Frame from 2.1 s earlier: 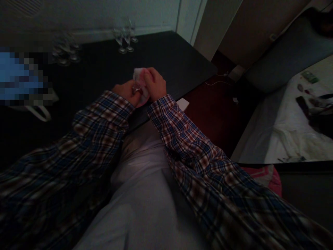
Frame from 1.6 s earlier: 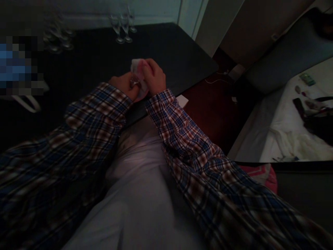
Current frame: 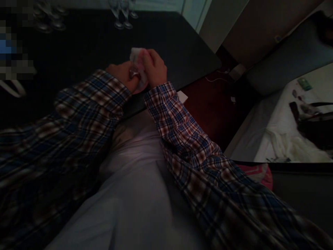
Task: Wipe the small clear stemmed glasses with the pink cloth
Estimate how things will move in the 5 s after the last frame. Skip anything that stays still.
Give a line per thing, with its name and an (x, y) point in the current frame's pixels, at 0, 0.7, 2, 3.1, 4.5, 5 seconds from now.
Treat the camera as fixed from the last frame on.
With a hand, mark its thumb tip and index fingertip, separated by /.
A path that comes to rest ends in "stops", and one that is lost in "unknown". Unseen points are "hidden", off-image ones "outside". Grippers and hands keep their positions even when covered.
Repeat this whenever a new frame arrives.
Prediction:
pink and white cloth: (140, 65) (139, 64) (140, 63) (140, 64) (139, 64) (141, 74)
small clear stemmed glass: (135, 72) (135, 72) (135, 72) (135, 72) (132, 68) (135, 81)

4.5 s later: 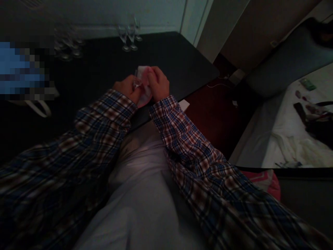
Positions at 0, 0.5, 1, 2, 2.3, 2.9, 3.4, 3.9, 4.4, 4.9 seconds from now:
pink and white cloth: (145, 81) (146, 90) (143, 83) (143, 86) (143, 86) (143, 84) (142, 87) stops
small clear stemmed glass: (138, 84) (141, 95) (137, 90) (136, 89) (137, 90) (137, 89) (134, 84) (130, 76) (132, 77) (131, 84)
left hand: (142, 88)/(138, 86) (138, 91)/(140, 92) (137, 91)/(139, 93) (137, 91)/(138, 91) (138, 92)/(139, 92) (138, 91)/(139, 92) (140, 83)/(137, 82) (135, 79)/(132, 76) (137, 81)/(131, 73) (139, 85)/(131, 78)

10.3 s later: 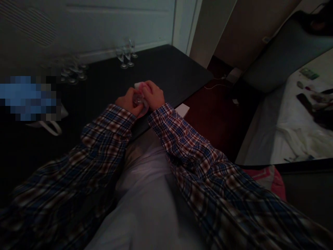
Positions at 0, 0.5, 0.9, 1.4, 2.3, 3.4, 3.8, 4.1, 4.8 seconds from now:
small clear stemmed glass: (138, 99) (138, 99) (138, 99) (138, 99) (132, 94) stops
left hand: (143, 105)/(137, 95) (143, 106)/(138, 95) (143, 105)/(138, 94) (143, 106)/(137, 95) (140, 94)/(135, 100) stops

